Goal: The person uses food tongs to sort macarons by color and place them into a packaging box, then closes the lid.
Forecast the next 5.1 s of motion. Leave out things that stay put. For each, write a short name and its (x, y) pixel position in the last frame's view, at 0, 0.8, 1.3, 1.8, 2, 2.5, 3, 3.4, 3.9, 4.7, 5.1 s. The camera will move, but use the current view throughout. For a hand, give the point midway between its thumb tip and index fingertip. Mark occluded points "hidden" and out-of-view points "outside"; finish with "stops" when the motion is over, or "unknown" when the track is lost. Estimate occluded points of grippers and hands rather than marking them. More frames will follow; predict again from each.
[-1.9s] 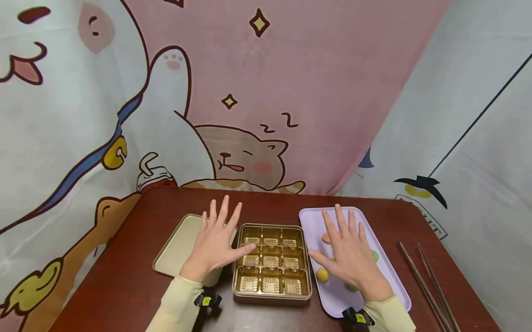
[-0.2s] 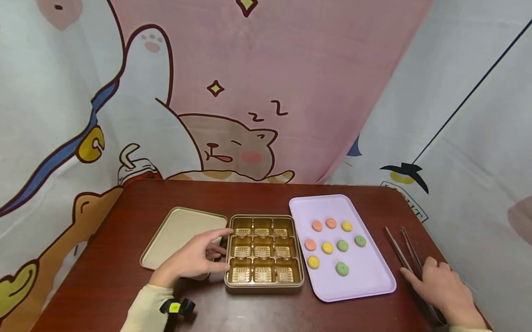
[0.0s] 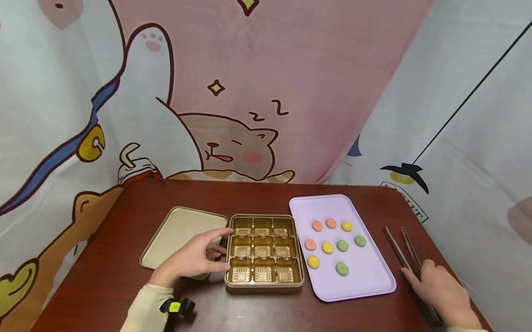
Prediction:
metal food tongs: (413, 268) (415, 260) (399, 259) (392, 267) (390, 266) (390, 267) (387, 263) (373, 254) (336, 253) (283, 274) (278, 276)
green macaron: (360, 241) (360, 241) (360, 241) (360, 241) (360, 241) (360, 240) (357, 236) (343, 227) (304, 230) (249, 261) (241, 275)
right hand: (422, 280) (429, 274) (414, 272) (405, 280) (404, 282) (402, 283) (399, 278) (387, 268) (352, 266) (304, 283) (299, 283)

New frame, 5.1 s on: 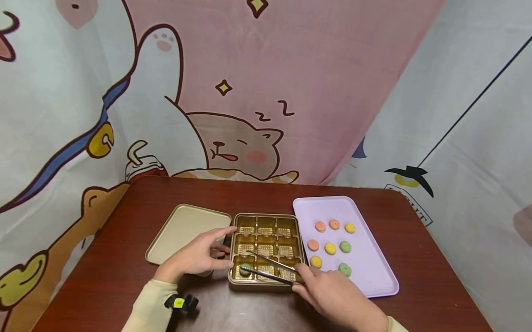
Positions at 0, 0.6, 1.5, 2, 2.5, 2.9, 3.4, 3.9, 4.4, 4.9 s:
metal food tongs: (282, 273) (301, 263) (356, 259) (371, 264) (376, 269) (376, 269) (376, 270) (369, 263) (338, 255) (304, 254)
green macaron: (346, 246) (346, 246) (346, 246) (346, 246) (346, 246) (345, 246) (345, 245) (339, 239) (306, 233) (270, 236)
right hand: (302, 282) (321, 271) (372, 271) (384, 276) (391, 281) (389, 282) (390, 283) (383, 276) (354, 266) (317, 260)

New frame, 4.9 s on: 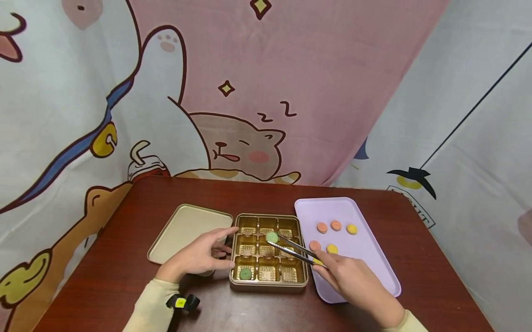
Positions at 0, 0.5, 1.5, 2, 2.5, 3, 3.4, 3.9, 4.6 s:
metal food tongs: (306, 255) (284, 253) (314, 255) (334, 259) (348, 267) (367, 275) (379, 285) (381, 293) (381, 292)
green macaron: (272, 237) (251, 239) (244, 250) stops
right hand: (318, 261) (301, 262) (329, 263) (349, 270) (364, 278) (383, 288) (394, 302) (397, 311) (397, 311)

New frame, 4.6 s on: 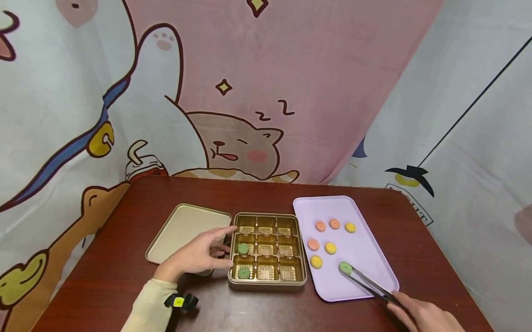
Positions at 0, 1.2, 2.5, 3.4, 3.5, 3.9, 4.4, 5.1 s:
metal food tongs: (379, 290) (358, 270) (301, 240) (285, 232) (288, 231) (303, 231) (330, 242) (355, 259)
green macaron: (346, 267) (325, 247) (271, 223) (244, 231) stops
right hand: (395, 309) (373, 283) (317, 251) (301, 242) (303, 242) (317, 241) (345, 251) (368, 271)

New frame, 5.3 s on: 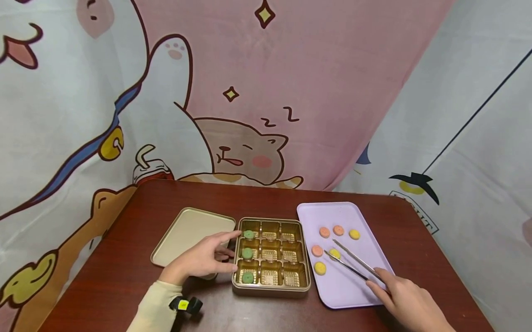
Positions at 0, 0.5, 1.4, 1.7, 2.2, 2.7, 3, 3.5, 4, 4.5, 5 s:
metal food tongs: (363, 269) (365, 277) (365, 277) (365, 275) (359, 270) (344, 269) (332, 272) (310, 283) (309, 282) (317, 280) (336, 275)
yellow macaron: (334, 255) (334, 255) (335, 253) (335, 251) (329, 246) (314, 246) (300, 251) (276, 265) (267, 276) stops
right hand: (377, 282) (378, 288) (379, 290) (377, 288) (372, 282) (358, 281) (346, 284) (326, 295) (324, 292) (331, 291) (350, 289)

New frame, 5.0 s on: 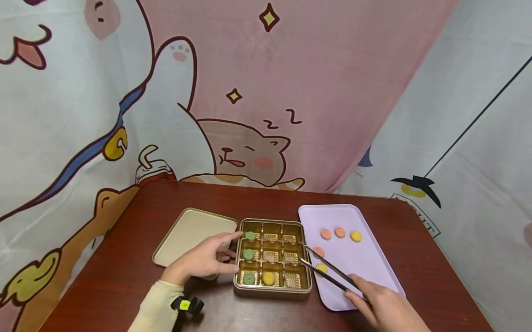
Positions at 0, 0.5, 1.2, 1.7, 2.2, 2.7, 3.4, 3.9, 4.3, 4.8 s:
metal food tongs: (338, 277) (356, 281) (357, 290) (356, 291) (353, 289) (353, 288) (354, 279) (346, 273) (331, 268) (310, 266)
yellow macaron: (321, 269) (321, 269) (321, 269) (321, 269) (321, 267) (321, 267) (323, 255) (316, 249) (299, 247) (279, 248)
right hand: (351, 291) (372, 295) (371, 303) (369, 304) (367, 302) (365, 302) (369, 292) (361, 286) (345, 279) (327, 276)

